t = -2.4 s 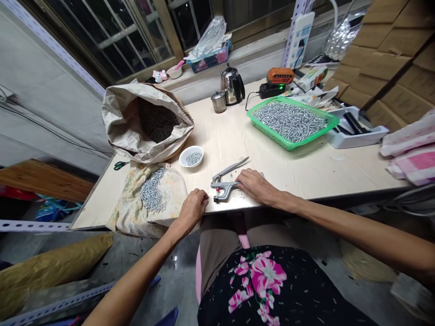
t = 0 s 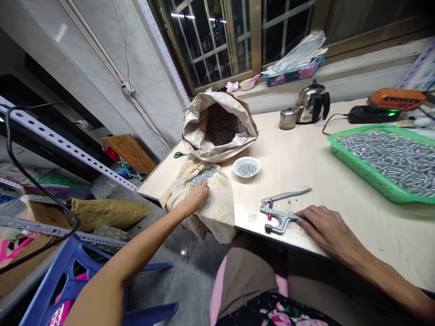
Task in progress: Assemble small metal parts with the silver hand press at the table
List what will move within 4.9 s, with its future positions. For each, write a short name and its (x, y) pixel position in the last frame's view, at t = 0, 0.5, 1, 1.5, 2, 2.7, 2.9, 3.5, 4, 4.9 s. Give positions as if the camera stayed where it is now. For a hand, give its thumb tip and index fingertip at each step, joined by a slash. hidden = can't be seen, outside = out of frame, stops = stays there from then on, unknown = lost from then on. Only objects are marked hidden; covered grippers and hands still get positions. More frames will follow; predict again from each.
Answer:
silver hand press: (283, 217) (282, 212) (283, 213) (284, 214) (283, 215) (282, 216) (282, 217) (290, 210) (295, 214) (282, 216)
left hand: (205, 192)/(207, 196) (246, 199)/(246, 201) (251, 208)/(253, 211) (273, 216)/(268, 218) (273, 221)/(264, 225) (277, 222)/(262, 227) (276, 222)/(262, 227) (289, 222)/(292, 201) (295, 218)/(293, 217) (211, 188)/(212, 190)
right hand: (298, 220)/(295, 218) (301, 216)/(298, 217) (294, 215)/(296, 216) (300, 216)/(299, 220) (301, 217)/(298, 222) (297, 225)/(288, 195) (297, 223)/(289, 197) (298, 225)/(296, 205) (300, 219)/(304, 217) (298, 220)/(298, 222)

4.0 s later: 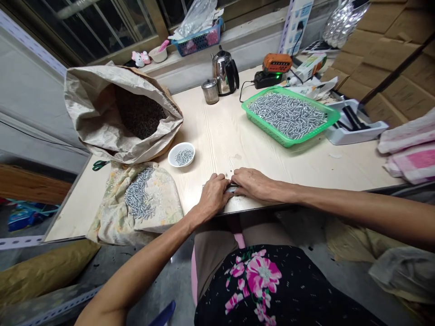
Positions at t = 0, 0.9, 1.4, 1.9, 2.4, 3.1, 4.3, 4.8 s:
silver hand press: (231, 187) (221, 195) (227, 182) (223, 184) (220, 185) (221, 189) stops
left hand: (232, 191)/(231, 190) (148, 197)/(152, 197) (151, 201)/(151, 205) (194, 193)/(194, 194) (211, 191)/(209, 196) (210, 197)/(208, 204) (213, 196)/(208, 204) (215, 198)/(208, 204)
right hand: (235, 190)/(237, 187) (232, 194)/(234, 194) (240, 183)/(242, 184) (234, 182)/(236, 183) (231, 182)/(232, 183) (230, 186)/(232, 187) (229, 192)/(222, 169) (230, 185)/(231, 187)

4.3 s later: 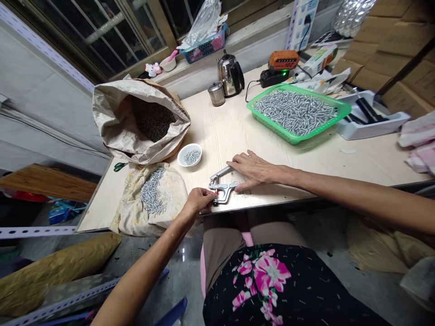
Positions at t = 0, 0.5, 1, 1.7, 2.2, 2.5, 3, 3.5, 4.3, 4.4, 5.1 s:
silver hand press: (227, 187) (225, 187) (228, 193) (229, 195) (230, 194) (230, 194) (234, 189) (232, 186) (220, 193) (217, 193) (242, 163)
left hand: (219, 194)/(215, 201) (221, 195)/(215, 200) (220, 200)/(214, 203) (218, 201)/(215, 207) (219, 201)/(215, 207) (219, 201)/(215, 207) (232, 198)/(232, 176) (229, 190)/(232, 179) (219, 191)/(215, 167) (209, 182)/(205, 167) (208, 200)/(209, 201)
right hand: (235, 190)/(228, 167) (235, 183)/(236, 185) (239, 192)/(239, 197) (239, 191)/(241, 194) (241, 198)/(237, 170) (242, 195)/(238, 174) (241, 191)/(234, 177) (240, 181)/(235, 180) (230, 193)/(231, 190) (230, 190)/(231, 189) (261, 168)/(262, 169)

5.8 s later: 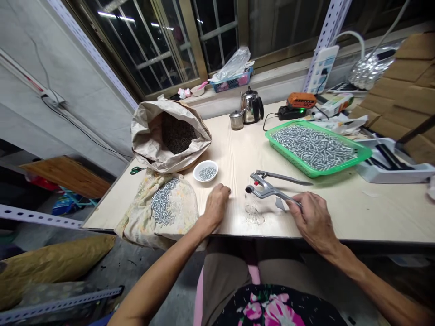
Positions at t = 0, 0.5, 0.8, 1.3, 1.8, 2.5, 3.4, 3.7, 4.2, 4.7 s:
silver hand press: (269, 189) (251, 204) (238, 212) (237, 211) (237, 209) (235, 209) (235, 211) (236, 213) stops
left hand: (227, 193)/(230, 196) (172, 182)/(175, 182) (169, 214)/(171, 218) (171, 216)/(172, 222) (171, 216)/(172, 220) (219, 214)/(219, 213) (226, 217)/(224, 221) (227, 221)/(223, 227) (225, 221)/(222, 227) (227, 217)/(223, 217)
right hand: (289, 203)/(290, 205) (271, 215)/(271, 216) (256, 218)/(258, 220) (254, 212)/(248, 207) (248, 211)/(249, 211) (252, 208)/(248, 212) (249, 208)/(247, 210) (247, 211)/(248, 212) (247, 216)/(240, 190) (249, 215)/(250, 201)

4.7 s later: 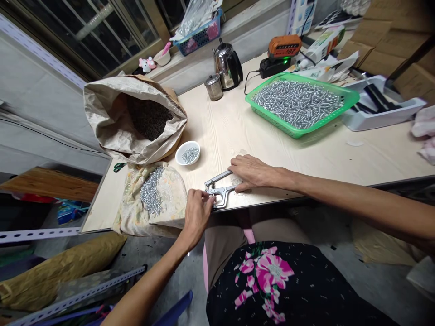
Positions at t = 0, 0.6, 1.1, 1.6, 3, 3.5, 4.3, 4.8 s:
silver hand press: (225, 190) (232, 182) (232, 185) (220, 195) (234, 173) (231, 180) (224, 191) (222, 191)
left hand: (215, 196)/(211, 196) (234, 187)/(232, 179) (234, 187)/(233, 187) (201, 192)/(200, 197) (169, 158)/(171, 157) (165, 207)/(164, 209) (211, 197)/(213, 199) (212, 200)/(211, 205)
right hand: (236, 190)/(236, 176) (235, 186)/(236, 179) (234, 188)/(238, 185) (230, 195)/(233, 193) (246, 179)/(249, 179) (243, 185)/(246, 185) (236, 187)/(239, 192) (231, 187)/(234, 188)

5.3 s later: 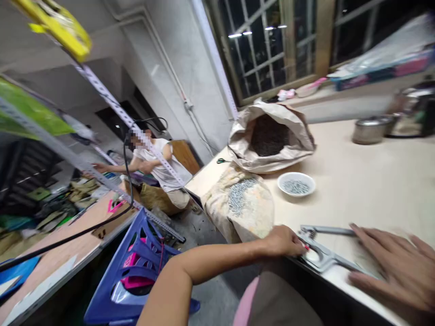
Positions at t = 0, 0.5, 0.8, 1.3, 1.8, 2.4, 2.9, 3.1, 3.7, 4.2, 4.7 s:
silver hand press: (326, 249) (324, 253) (324, 247) (349, 247) (348, 255) (325, 248) (353, 232) (371, 235) (353, 248) (361, 251) (361, 251)
left hand: (305, 253)/(299, 255) (308, 252)/(300, 258) (301, 232)/(295, 239) (343, 261)/(354, 236) (346, 258)/(343, 252) (281, 207)/(279, 205) (245, 201)/(242, 203) (244, 199)/(242, 201) (249, 199)/(249, 200) (286, 212)/(284, 212) (249, 198)/(245, 196)

